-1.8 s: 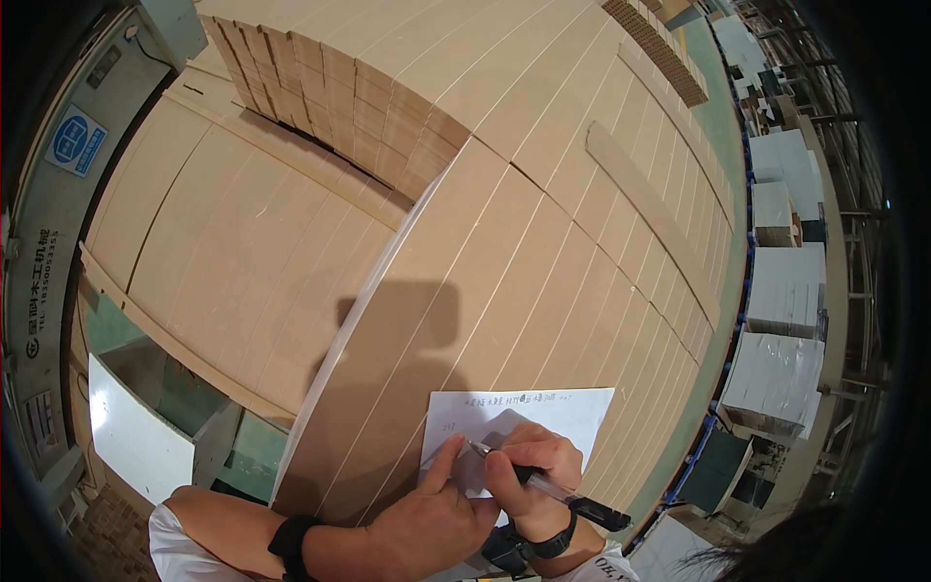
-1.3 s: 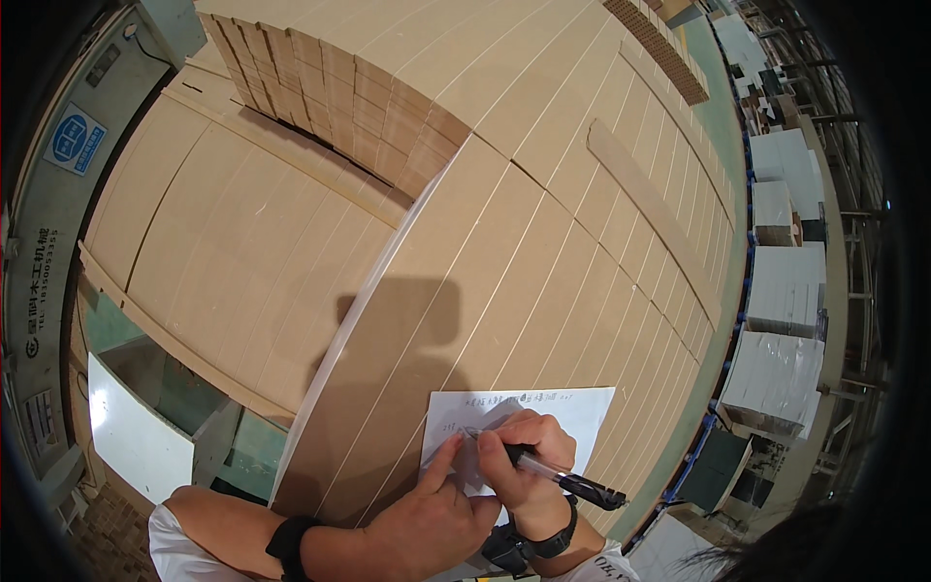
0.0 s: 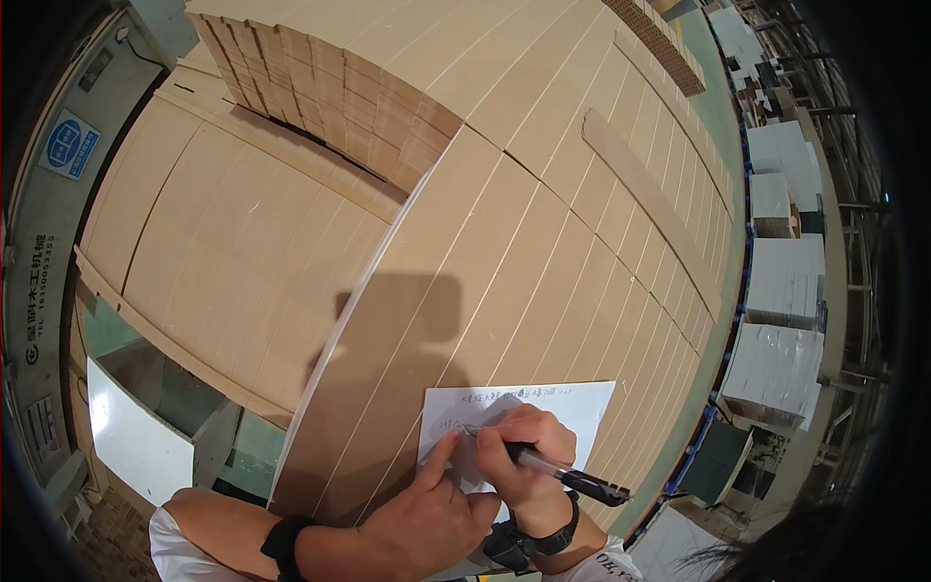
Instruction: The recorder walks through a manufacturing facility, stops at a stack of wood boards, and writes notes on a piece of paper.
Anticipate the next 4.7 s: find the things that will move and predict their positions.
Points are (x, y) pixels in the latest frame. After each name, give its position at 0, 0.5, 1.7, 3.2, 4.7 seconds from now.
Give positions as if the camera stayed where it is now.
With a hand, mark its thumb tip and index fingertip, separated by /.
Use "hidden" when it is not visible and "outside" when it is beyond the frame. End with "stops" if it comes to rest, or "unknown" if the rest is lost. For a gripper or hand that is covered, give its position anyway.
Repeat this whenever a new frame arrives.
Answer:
black and clear pen: (550, 467) (547, 470) (552, 468) (620, 453) (584, 475)
left hand: (485, 527)/(466, 504) (485, 528)/(466, 503) (489, 531)/(465, 513) (484, 510)/(497, 473) (500, 510)/(515, 457)
right hand: (475, 434)/(497, 438) (476, 429)/(499, 437) (482, 430)/(505, 438) (569, 437)/(579, 430) (528, 439)/(547, 446)

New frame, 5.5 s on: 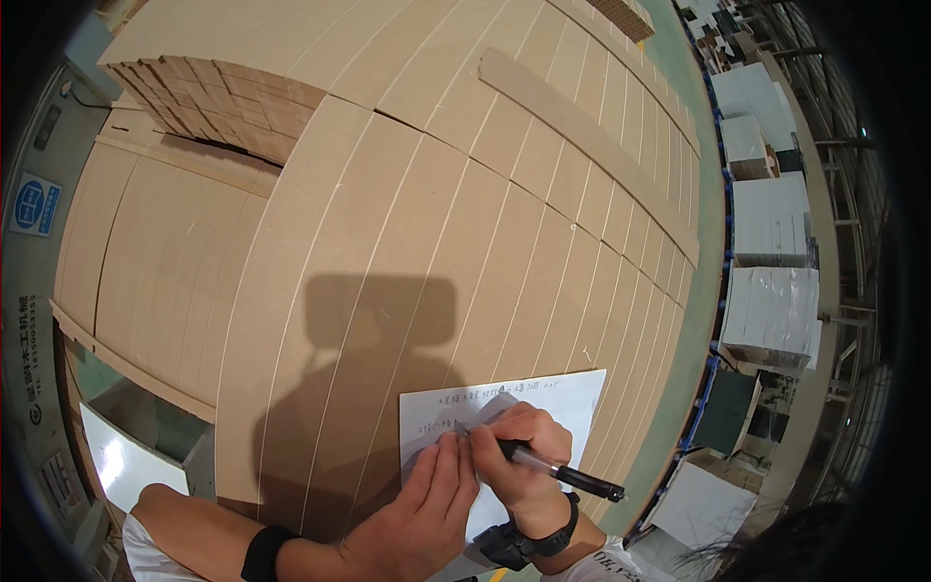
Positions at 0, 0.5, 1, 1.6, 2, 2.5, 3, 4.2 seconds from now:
left hand: (457, 508)/(459, 451) (455, 512)/(455, 453) (453, 511)/(454, 454) (443, 527)/(451, 465) (450, 508)/(455, 458) (453, 500)/(460, 447) unknown

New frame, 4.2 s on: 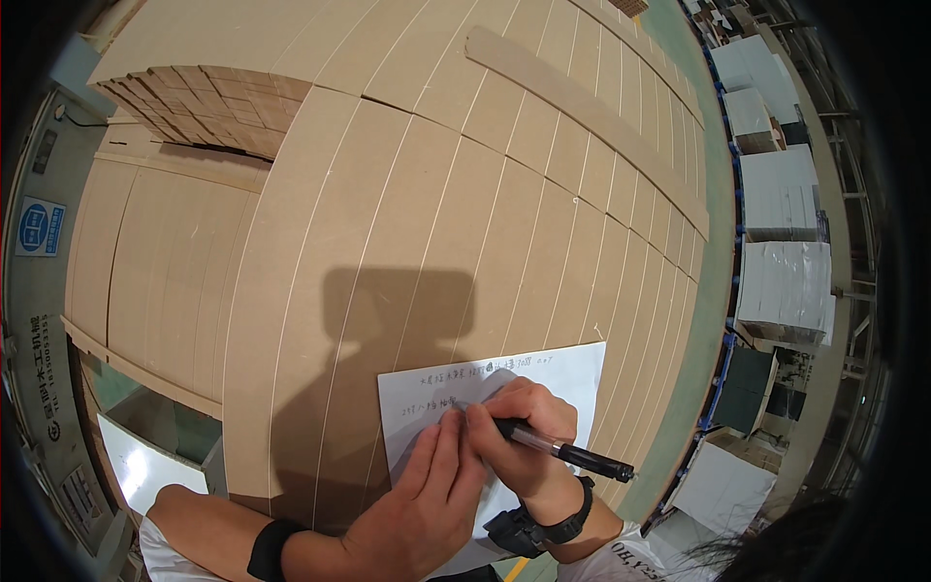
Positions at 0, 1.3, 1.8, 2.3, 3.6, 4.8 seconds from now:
black and clear pen: (547, 445) (547, 438) (547, 442) (546, 442) (566, 433) (561, 432)

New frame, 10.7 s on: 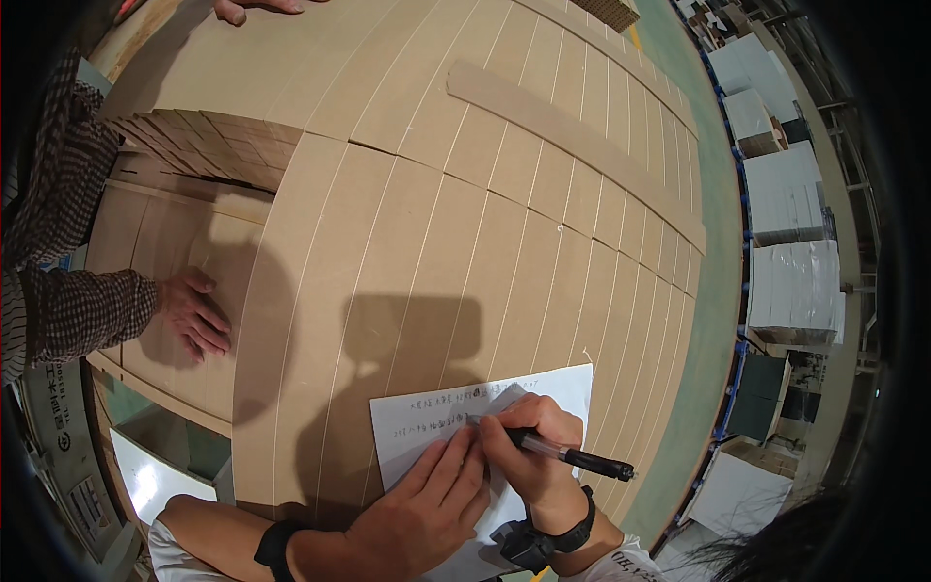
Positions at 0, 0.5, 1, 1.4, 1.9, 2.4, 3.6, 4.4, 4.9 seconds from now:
black and clear pen: (554, 450) (552, 449) (551, 450) (549, 450) (554, 454) (563, 449) (559, 453) (570, 440) (581, 429)
right hand: (484, 419)/(503, 427) (478, 424)/(498, 430) (481, 420)/(500, 427) (480, 423)/(499, 429) (484, 420)/(502, 425) (490, 421)/(507, 427) (491, 416)/(511, 426) (502, 413)/(520, 426) (510, 404)/(526, 416)

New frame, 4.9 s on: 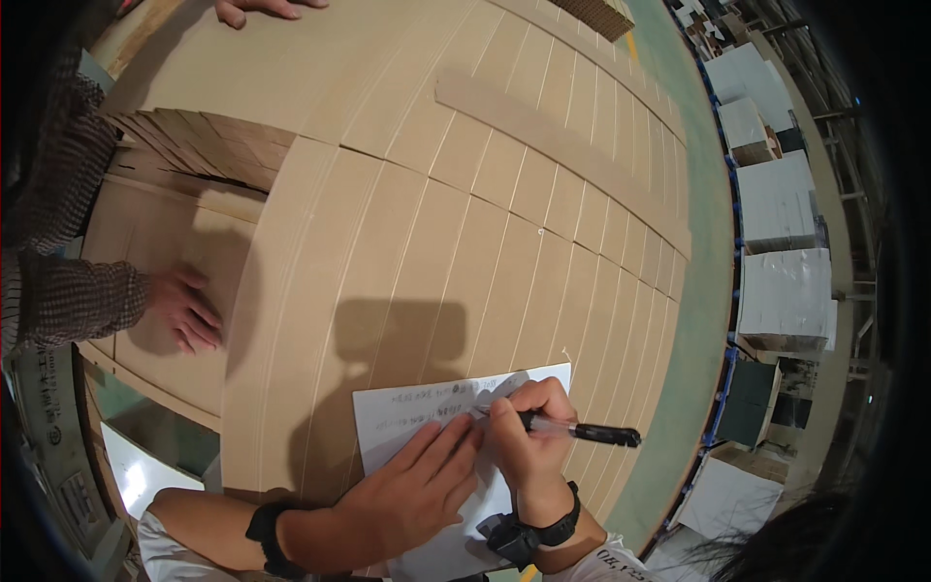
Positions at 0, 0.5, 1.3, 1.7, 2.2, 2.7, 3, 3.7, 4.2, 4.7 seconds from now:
black and clear pen: (561, 426) (612, 469) (484, 470) (485, 476) (489, 472) (494, 432) (493, 414) (478, 428) (483, 455) (490, 460)
left hand: (456, 512)/(466, 463) (429, 518)/(433, 471) (418, 507)/(422, 489) (418, 507)/(422, 491) (422, 507)/(424, 492) (445, 484)/(434, 475) (439, 468)/(428, 460) (440, 488)/(419, 471) (429, 503)/(429, 466) (429, 502)/(429, 481)
right hand: (493, 401)/(509, 413) (549, 443)/(564, 441) (412, 451)/(437, 448) (417, 451)/(439, 447) (418, 453)/(438, 443) (437, 419)/(457, 423) (436, 400)/(454, 406) (421, 423)/(437, 419) (414, 444)/(430, 438) (421, 442)/(442, 442)

